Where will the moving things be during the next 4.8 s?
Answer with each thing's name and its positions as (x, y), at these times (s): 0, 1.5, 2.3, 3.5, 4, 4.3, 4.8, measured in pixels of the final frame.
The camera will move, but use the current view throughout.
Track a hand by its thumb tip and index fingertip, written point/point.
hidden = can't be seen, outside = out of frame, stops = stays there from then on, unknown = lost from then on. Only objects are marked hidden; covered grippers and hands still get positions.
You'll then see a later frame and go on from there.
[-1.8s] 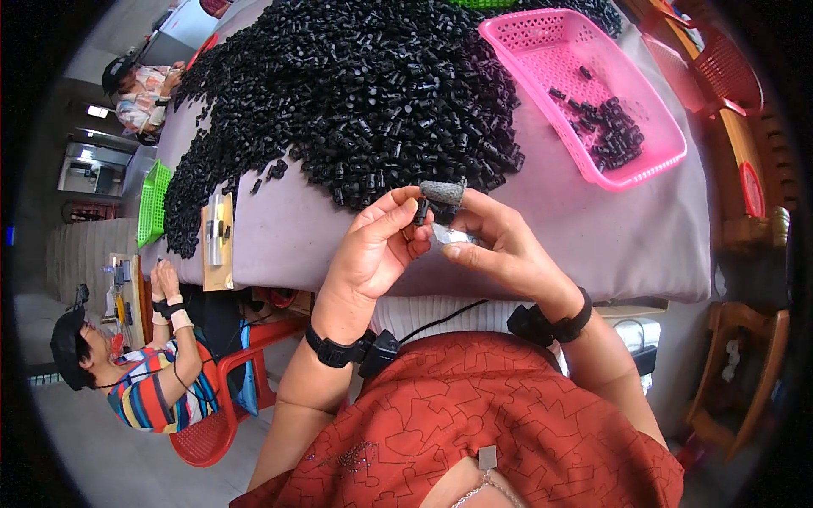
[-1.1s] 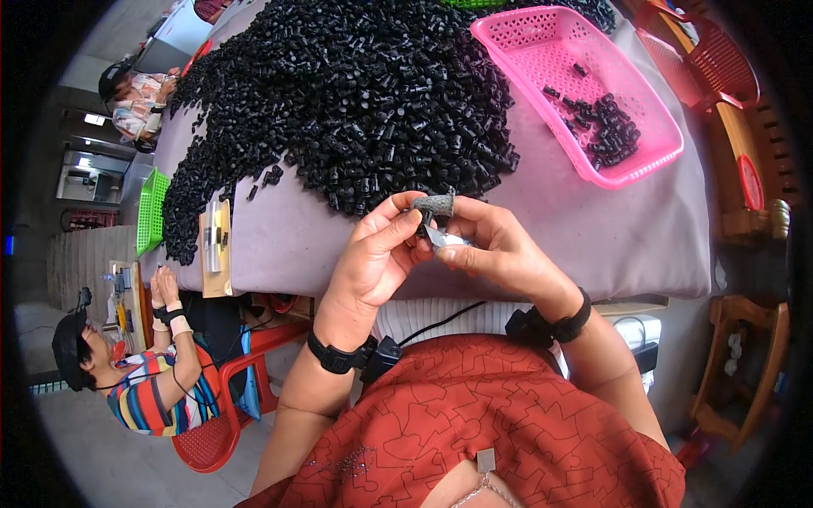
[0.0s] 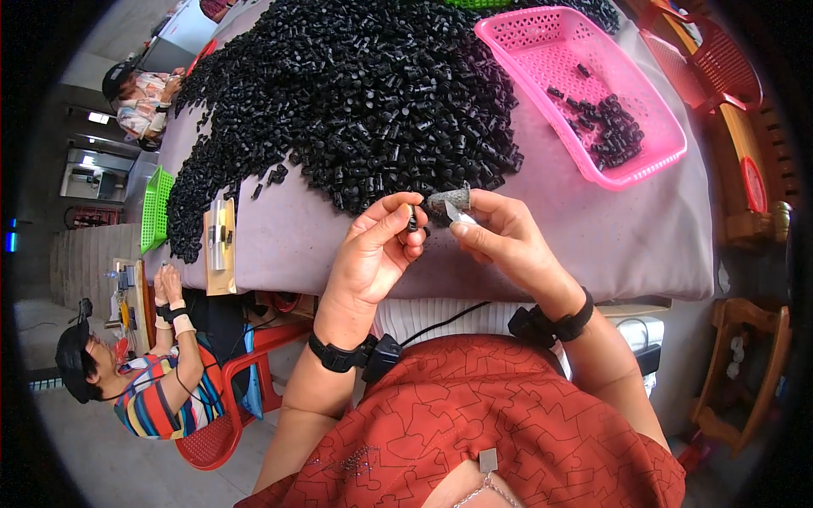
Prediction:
small trimming knife: (462, 220) (450, 238) (453, 233) (452, 238) (451, 244) (458, 222) (501, 195)
small black plastic part: (413, 218) (427, 225) (428, 223) (428, 224) (426, 226) (429, 220) hidden
left hand: (399, 209)/(413, 196) (417, 212)/(430, 196) (420, 210)/(431, 196) (418, 212)/(432, 196) (417, 215)/(430, 196) (421, 209)/(431, 189) (560, 83)/(557, 66)
right hand: (454, 226)/(447, 220) (447, 244)/(424, 215) (447, 244)/(424, 209) (447, 242)/(425, 221) (446, 251)/(423, 221) (453, 228)/(435, 223) (497, 173)/(485, 176)

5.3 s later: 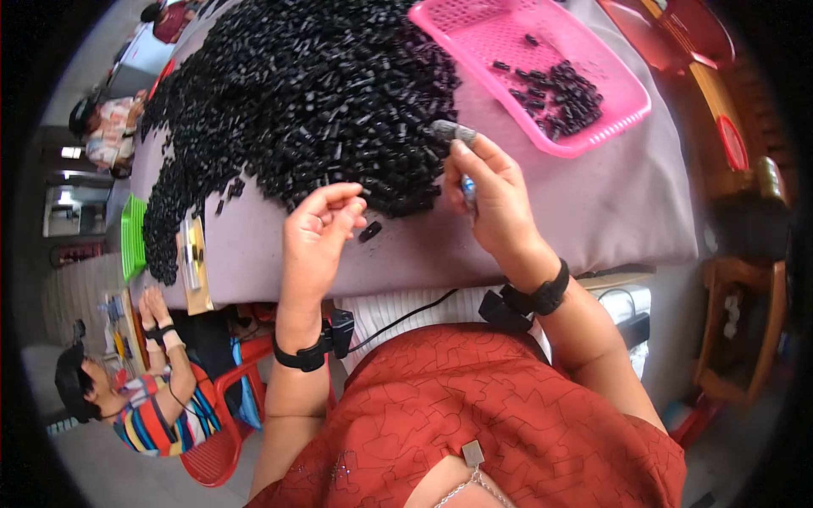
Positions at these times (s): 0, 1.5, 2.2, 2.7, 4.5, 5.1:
small trimming knife: (466, 182) (394, 243) (395, 241) (413, 207) (394, 239) (394, 240)
left hand: (357, 205)/(357, 186) (362, 216)/(374, 203) (362, 220)/(378, 201) (356, 218)/(371, 201) (365, 217)/(378, 196) (365, 216)/(378, 195)
right hand: (456, 142)/(446, 148) (386, 258)/(372, 204) (386, 252)/(370, 219) (403, 216)/(393, 203) (388, 249)/(369, 220) (387, 248)/(369, 220)

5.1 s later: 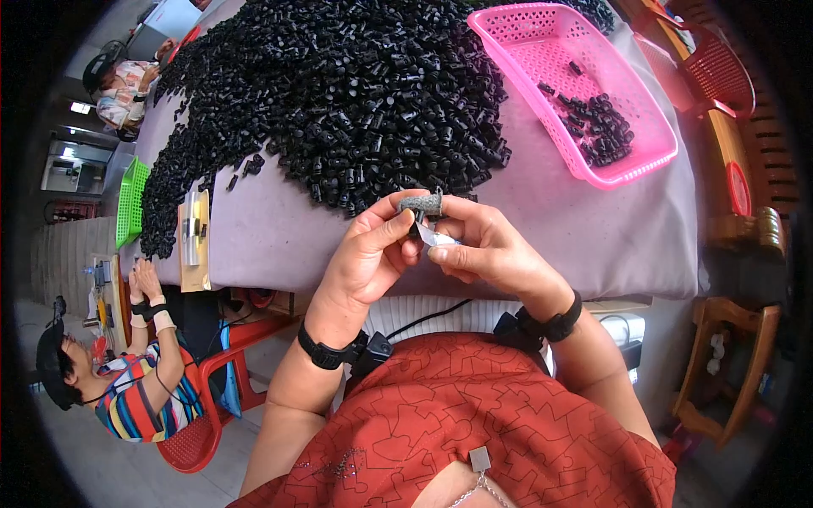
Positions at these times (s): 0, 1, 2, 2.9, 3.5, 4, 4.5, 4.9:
small trimming knife: (438, 240) (441, 233) (446, 228) (455, 200) (487, 206) (471, 213) (460, 209) (443, 224)
small black plastic part: (417, 224) (417, 223) (421, 228) (404, 197) hidden hidden hidden hidden
small black plastic part: hidden hidden hidden hidden hidden hidden (385, 204) (401, 197)
left hand: (406, 210)/(420, 191) (407, 213)/(422, 192) (409, 217)/(430, 193) (394, 183)/(408, 166) (451, 106)/(456, 86) (372, 211)/(377, 198) (389, 211)/(386, 199) (390, 191)/(399, 196)
right hand: (434, 247)/(411, 215) (436, 239)/(413, 211) (437, 238)/(414, 212) (449, 203)/(437, 201) (478, 178)/(467, 173) (459, 199)/(446, 181) (449, 211)/(440, 198) (436, 237)/(427, 194)

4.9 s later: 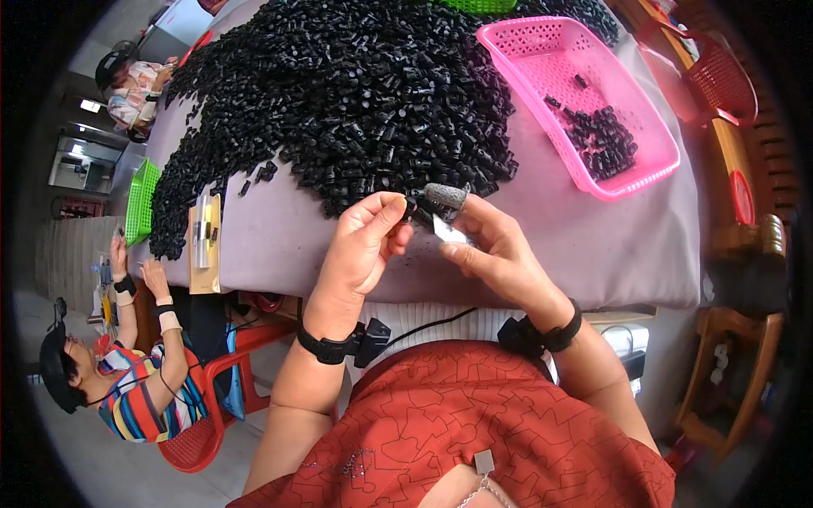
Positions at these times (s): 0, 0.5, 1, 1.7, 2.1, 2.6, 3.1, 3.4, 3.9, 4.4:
small trimming knife: (451, 234) (444, 246) (449, 234) (447, 244) (446, 251) (443, 247) (462, 220) (461, 221) (459, 221) (448, 244)
small black plastic part: (410, 207) (424, 227) (426, 231) (425, 231) (424, 231) (424, 230) (416, 227) (412, 230) (410, 218) (416, 223)
left hand: (400, 201)/(408, 206) (415, 213)/(425, 225) (414, 218)/(428, 229) (410, 215)/(427, 225) (411, 216)/(426, 230) (411, 216)/(426, 228) (403, 214)/(418, 211) (403, 218)/(415, 209) (395, 211)/(410, 200) (403, 213)/(411, 200)
right hand: (444, 247)/(436, 204) (439, 261)/(422, 210) (443, 248)/(425, 219) (443, 256)/(422, 220) (443, 266)/(420, 221) (443, 254)/(421, 224) (454, 225)/(447, 222) (453, 226)/(450, 227) (452, 228)/(447, 225) (444, 256)/(424, 207)

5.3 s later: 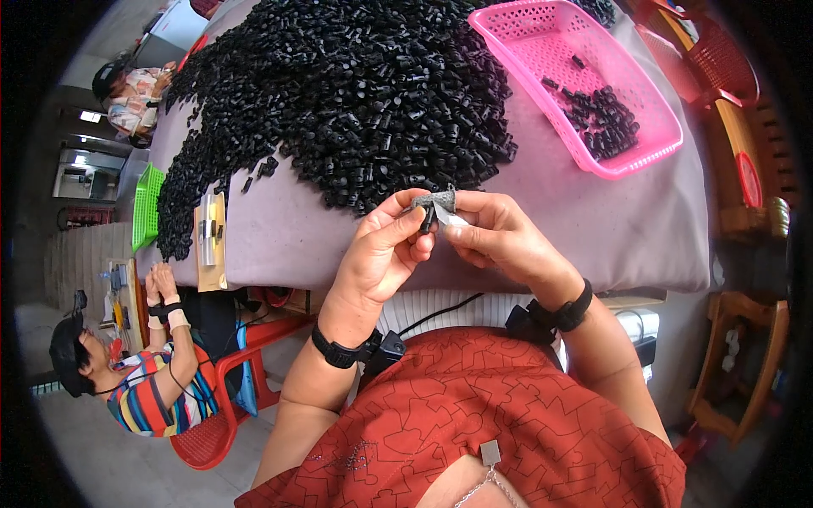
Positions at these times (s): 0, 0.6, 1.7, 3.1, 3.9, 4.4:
small trimming knife: (452, 220) (452, 223) (479, 192) (455, 200) (462, 196) (474, 137)
small black plastic part: hidden hidden hidden hidden (424, 207) (375, 138)
left hand: (416, 209)/(424, 194) (417, 208)/(423, 191) (535, 75)/(536, 58) (429, 206)/(427, 192) (432, 214)/(425, 205) (370, 149)/(370, 139)
right hand: (446, 230)/(423, 204) (444, 238)/(421, 199) (469, 186)/(461, 177) (447, 215)/(450, 204) (456, 210)/(449, 198) (462, 146)/(449, 121)

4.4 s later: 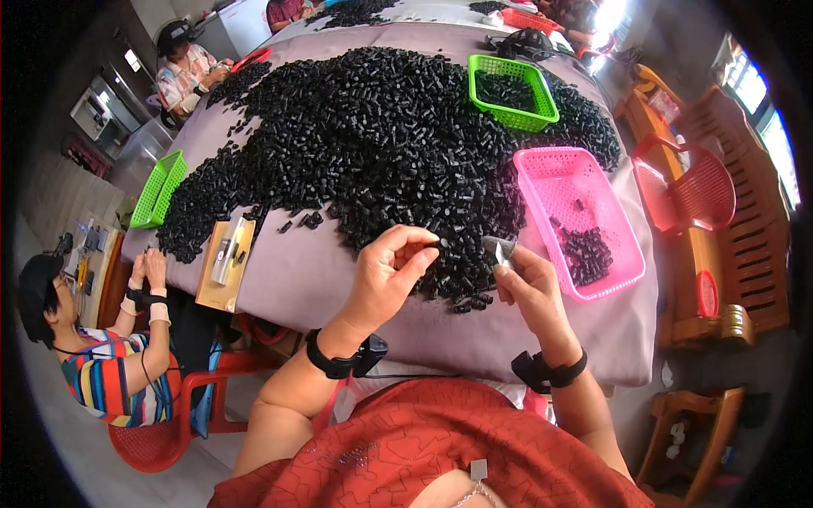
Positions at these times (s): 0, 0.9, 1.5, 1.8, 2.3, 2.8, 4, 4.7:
small trimming knife: (503, 262) (496, 239) (491, 250) (489, 254) (492, 251) (491, 252) hidden (508, 245)
small black plastic part: (438, 244) (474, 231) (475, 243) (473, 242) (474, 245) (475, 245) hidden hidden
left hand: (432, 251)/(434, 243) (466, 224)/(470, 226) (469, 234)/(477, 238) (466, 232)/(473, 236) (468, 237)/(472, 238) (468, 237)/(475, 238) (542, 242)/(547, 220) (441, 220)/(445, 205)
right hand: (495, 267)/(487, 245) (495, 241)/(481, 211) (489, 257)/(474, 224) (487, 260)/(474, 225) (489, 256)/(474, 227) (489, 258)/(475, 227) (511, 237)/(501, 238) (501, 231)/(492, 227)

